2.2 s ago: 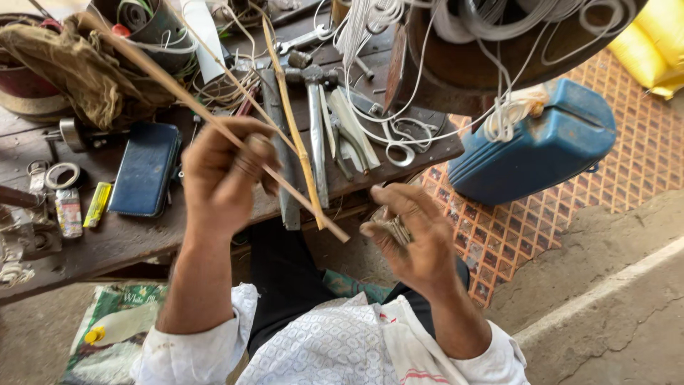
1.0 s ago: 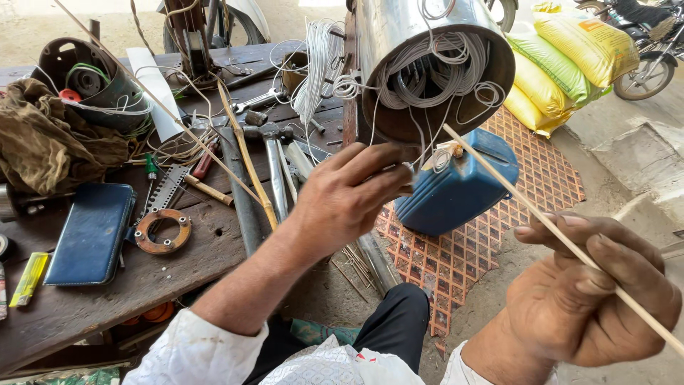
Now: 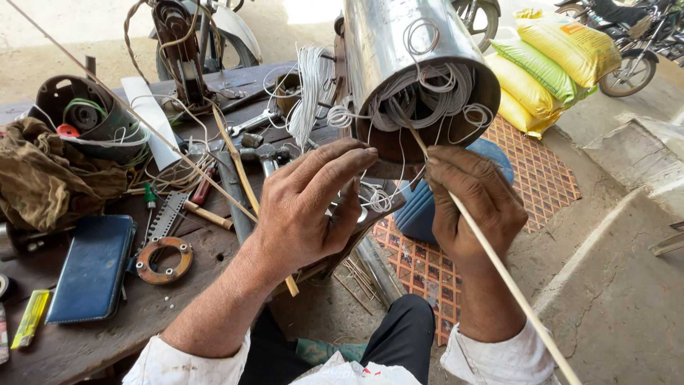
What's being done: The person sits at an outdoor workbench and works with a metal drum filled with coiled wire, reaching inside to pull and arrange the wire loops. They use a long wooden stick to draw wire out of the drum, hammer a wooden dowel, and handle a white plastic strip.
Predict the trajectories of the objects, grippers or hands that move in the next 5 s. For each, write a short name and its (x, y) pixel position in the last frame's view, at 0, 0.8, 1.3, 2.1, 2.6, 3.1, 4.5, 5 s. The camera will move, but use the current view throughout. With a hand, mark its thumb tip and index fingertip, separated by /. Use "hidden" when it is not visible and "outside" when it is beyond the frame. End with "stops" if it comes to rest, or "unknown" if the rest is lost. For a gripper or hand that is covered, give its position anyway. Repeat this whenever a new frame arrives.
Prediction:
long thin pale wooden stick: (492, 255) (481, 262) (475, 261) (457, 280) (441, 266) (460, 283) (439, 297) (461, 301)
left hand: (349, 187)/(369, 152) (427, 148)/(415, 120) (494, 150)/(444, 135) (435, 235)/(461, 201) (427, 238)/(445, 221) (423, 245)/(447, 210) (436, 342)/(452, 301) (466, 347)/(488, 322)
right hand: (423, 169)/(432, 165) (430, 168)/(428, 156) (431, 171)/(435, 162) (423, 187)/(430, 174) (420, 180)/(419, 173) (418, 212)/(431, 205) (275, 242)/(284, 224) (294, 229)/(306, 216)

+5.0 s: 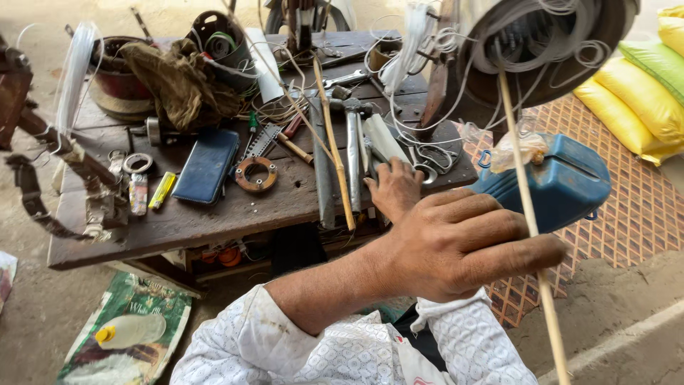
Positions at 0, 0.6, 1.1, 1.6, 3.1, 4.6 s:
long thin pale wooden stick: (531, 225) (497, 236) (504, 221) (536, 269) (518, 221) (511, 195)
green-handled pliers: (374, 155) (434, 201) (534, 279) outside outside outside
left hand: (526, 271)/(557, 244) (493, 197)/(524, 172) (501, 170)/(525, 145) (551, 271)/(564, 245) (521, 237)/(536, 218) (515, 203)/(534, 189)
right hand: (366, 178)/(378, 169) (434, 196)/(419, 178) (504, 289)/(547, 289) outside outside (551, 361)/(629, 353)

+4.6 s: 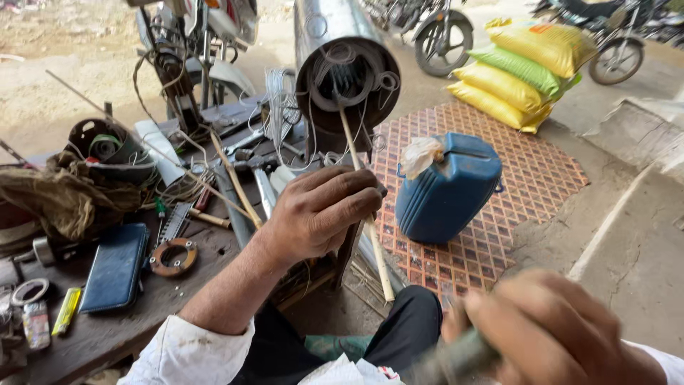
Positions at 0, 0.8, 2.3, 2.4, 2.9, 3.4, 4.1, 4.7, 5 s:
long thin pale wooden stick: (363, 203) (366, 191) (366, 177) (368, 179) (366, 173) (366, 173) (415, 43) (418, 147) (377, 173)
green-handled pliers: (454, 361) (411, 289) (441, 309) (406, 256) (351, 226) (303, 206) stops
left hand: (373, 209)/(377, 193) (374, 205)/(378, 186) (375, 191)/(378, 172) (375, 191)/(378, 171) (275, 195)/(253, 159) (231, 186)/(225, 174) (282, 176)/(273, 162) (258, 185)/(252, 168) (292, 187)/(288, 162)
right hand: (440, 328)/(476, 296) (485, 311)/(485, 282) (418, 274)/(432, 245) (407, 282)/(418, 269) (366, 250)/(361, 219) (362, 167)/(375, 161) (352, 82)/(360, 72) (370, 109)/(375, 105) (376, 127)/(370, 127)

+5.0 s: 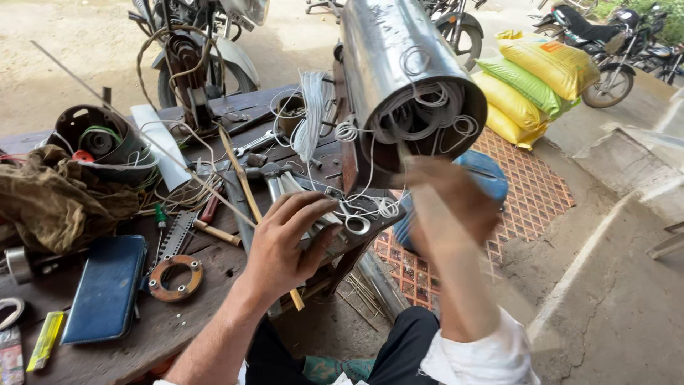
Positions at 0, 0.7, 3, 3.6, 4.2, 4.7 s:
long thin pale wooden stick: (444, 235) (299, 228) (294, 195) stops
shiny metal drum with wire windings: (411, 77) (411, 77) (375, 99) (476, 102) (471, 77) (481, 76)
dark metal swivel stand with rollers: (363, 160) (363, 160) (387, 132) (383, 170) (358, 141) (362, 138)
left hand: (332, 229)/(331, 201) (260, 290)/(257, 279) (384, 328)/(383, 316) (376, 243)/(374, 224) (361, 227)/(360, 212) (359, 213)/(355, 200)
right hand: (442, 177)/(434, 175) (317, 240)/(312, 228) (460, 136)/(470, 123) (446, 148)/(450, 138) (472, 128)/(472, 113) (467, 138)/(465, 125)

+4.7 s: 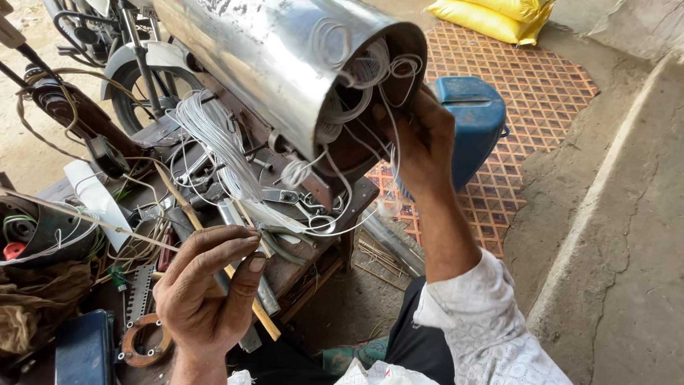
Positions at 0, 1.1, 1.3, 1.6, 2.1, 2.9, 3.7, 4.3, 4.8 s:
shiny metal drum with wire windings: (305, 64) (303, 7) (284, 5) (253, 14) (187, 63) (243, 33) (242, 29) (278, 18) (254, 57)
dark metal swivel stand with rollers: (278, 139) (296, 102) (270, 111) (259, 114) (250, 157) (238, 159) (233, 172) (268, 110) hidden
left hand: (263, 254)/(251, 243) (162, 232)/(150, 217) (210, 160)/(144, 125) (229, 167)/(198, 142) (306, 200)/(286, 171) (233, 45)/(175, 21) (219, 46)/(193, 19) (227, 3)/outside (196, 13)/(204, 13)
right hand: (383, 107)/(377, 92) (463, 13)/(465, 15) (447, 116)/(447, 116) (485, 178)/(484, 173) (439, 198)/(439, 187) (222, 162)/(243, 132) (206, 149)/(224, 125) outside (413, 40)/(390, 27)

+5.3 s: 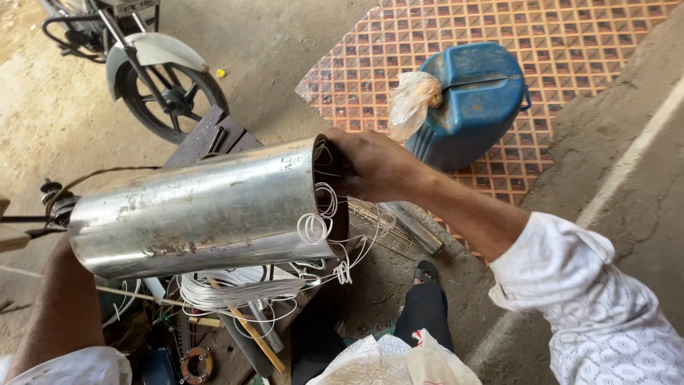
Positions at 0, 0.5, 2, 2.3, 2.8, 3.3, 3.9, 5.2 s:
shiny metal drum with wire windings: (203, 212) (231, 220) (261, 203) (266, 209) (278, 221) (270, 188) (230, 281) (197, 309)
dark metal swivel stand with rollers: hidden hidden (215, 279) (215, 279) (215, 279) (215, 279) (263, 350) (251, 330)
left hand: (147, 192)/(158, 175) (173, 197)/(190, 181) (195, 203)/(206, 182) (194, 194)/(206, 185) (206, 216)/(198, 196) (173, 190)/(191, 171) (83, 237)/(70, 231) (210, 343)/(182, 332)
right hand: (332, 187)/(326, 152) (337, 172)/(336, 160) (352, 129)/(346, 145) (337, 133)/(341, 156) (325, 169)/(348, 167) (384, 108)/(364, 110) (318, 344)/(321, 296) (265, 319)/(255, 309)

